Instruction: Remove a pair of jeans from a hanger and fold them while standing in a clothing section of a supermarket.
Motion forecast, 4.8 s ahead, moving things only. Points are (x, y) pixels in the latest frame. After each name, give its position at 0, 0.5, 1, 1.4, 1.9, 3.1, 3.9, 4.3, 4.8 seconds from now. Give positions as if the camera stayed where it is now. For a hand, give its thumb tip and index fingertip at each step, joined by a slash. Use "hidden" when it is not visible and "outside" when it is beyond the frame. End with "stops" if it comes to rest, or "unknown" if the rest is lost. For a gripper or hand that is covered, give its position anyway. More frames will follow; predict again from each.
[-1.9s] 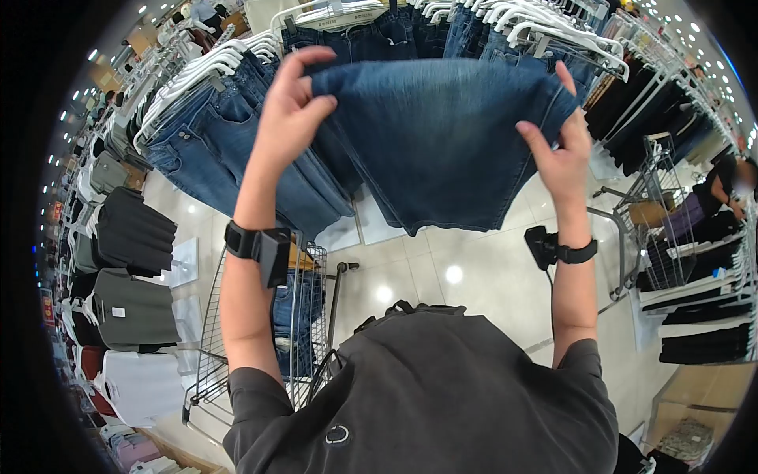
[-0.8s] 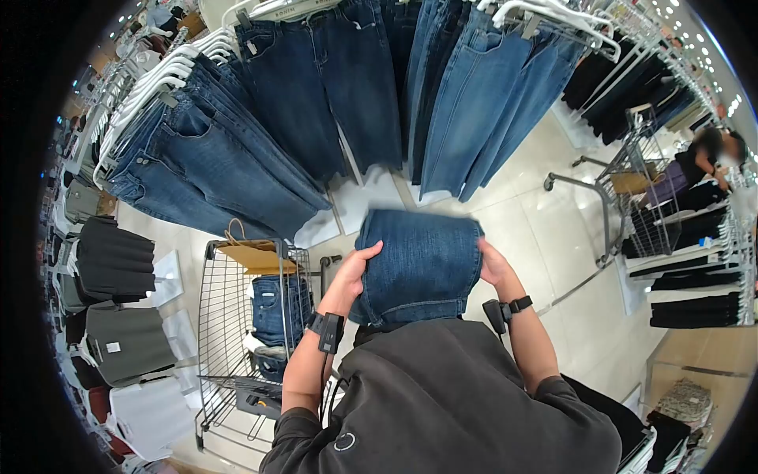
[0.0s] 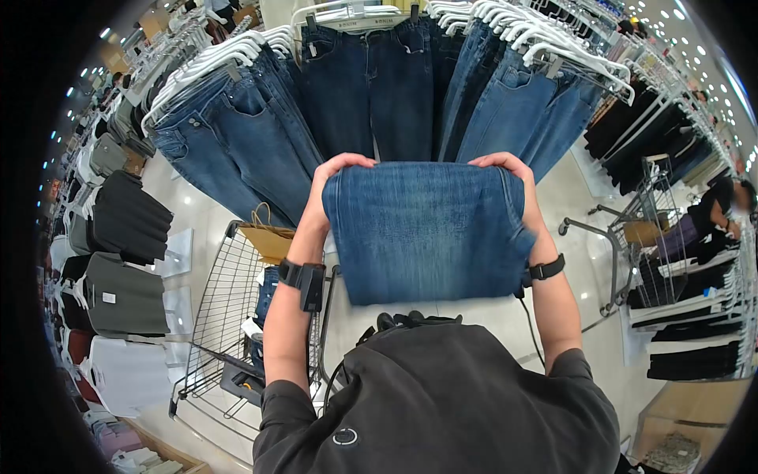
blue jeans: (426, 231) (414, 246) (425, 232) (380, 230) (366, 252) (376, 257) (283, 259) (227, 285) (247, 296)
left hand: (369, 175)/(373, 160) (335, 216)/(337, 199) (381, 269)/(403, 271) unknown
right hand: (483, 176)/(478, 160) (476, 225)/(470, 203) (410, 265)/(396, 257) (403, 306)/(376, 298) (403, 245)/(404, 212) (412, 234)/(404, 233) (320, 237)/(324, 234) (250, 263)/(255, 258) (262, 276)/(265, 264)

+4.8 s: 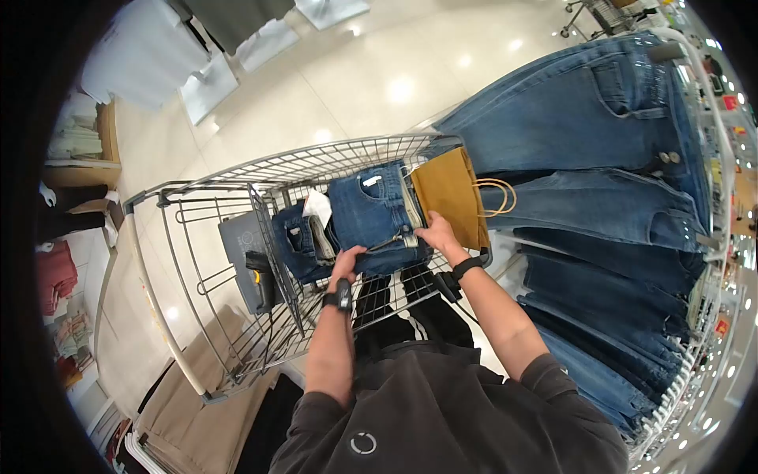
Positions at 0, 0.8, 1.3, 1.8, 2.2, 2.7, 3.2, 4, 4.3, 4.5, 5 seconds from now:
blue jeans: (374, 217) (391, 208) (391, 237) stops
dark blue jeans with pale inner waistband: (604, 273) (604, 273) (604, 273) (604, 273) (631, 268) (627, 321) (602, 315) (547, 305) (548, 290) (552, 296) (567, 302)
white clip hanger: hidden hidden (714, 265) (718, 292) (717, 273) (708, 341) (688, 367) (672, 402) (675, 426) (674, 440) (675, 415)
left hand: (364, 247)/(354, 243) (398, 250)/(385, 221) (393, 234)/(385, 225) (423, 291)/(413, 274) (416, 334)/(403, 319) (436, 331)/(427, 316) (466, 326)/(466, 310) (594, 387)/(598, 372) (621, 394)/(635, 373) (632, 383)/(638, 371) (635, 394)/(639, 390)
right hand: (414, 229)/(426, 215) (499, 304)/(510, 284) (590, 351)/(605, 345) (700, 358)/(709, 360) (712, 332)/(710, 330) (694, 385)/(693, 383) (680, 406)/(681, 405) (662, 419)/(672, 416) (656, 437)/(664, 439) (649, 447)/(661, 448) (656, 419)/(668, 403)

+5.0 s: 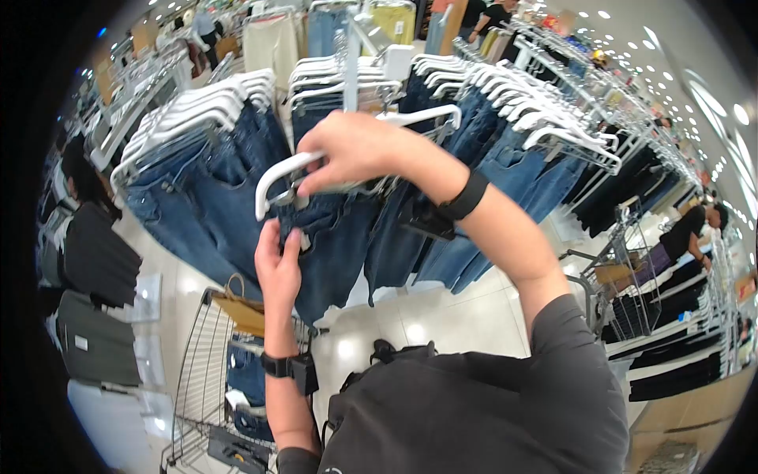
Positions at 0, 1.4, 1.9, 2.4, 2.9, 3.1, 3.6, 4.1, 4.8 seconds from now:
dark blue jeans with pale inner waistband: (355, 243) (351, 262) (327, 277) (330, 278) (345, 274) (355, 278) (355, 323) (390, 335) (435, 341)
white clip hanger: (367, 128) (320, 135) (331, 113) (334, 112) (357, 113) (363, 113) (373, 125) stops
left hand: (299, 230)/(295, 223) (290, 257)/(291, 254) (258, 271)/(259, 265) (262, 282)/(260, 272) (279, 282)/(280, 274) (302, 285)/(302, 277) (313, 316)/(314, 310) (355, 323)/(333, 317) (433, 351)/(440, 329)
right hand: (311, 195)/(314, 167) (337, 206)/(327, 164) (434, 174)/(432, 154) (425, 177)/(423, 173) (440, 170)/(440, 168) (447, 177)/(454, 150) (379, 305)/(375, 260) (383, 323)/(387, 333) (477, 320)/(485, 323)

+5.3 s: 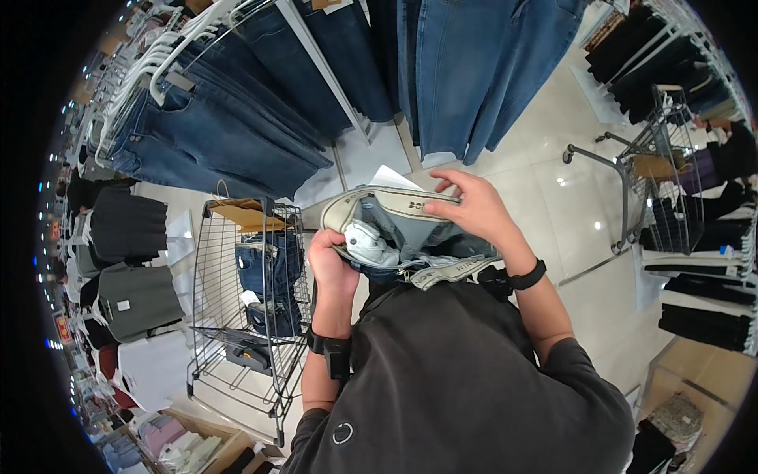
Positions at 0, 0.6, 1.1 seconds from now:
dark blue jeans with pale inner waistband: (403, 235) (391, 223) (375, 230)
left hand: (337, 234)/(344, 212) (327, 233)/(326, 208) (294, 223)/(305, 214)
right hand: (429, 208)/(436, 177) (465, 209)/(460, 214) (448, 178)/(428, 179)

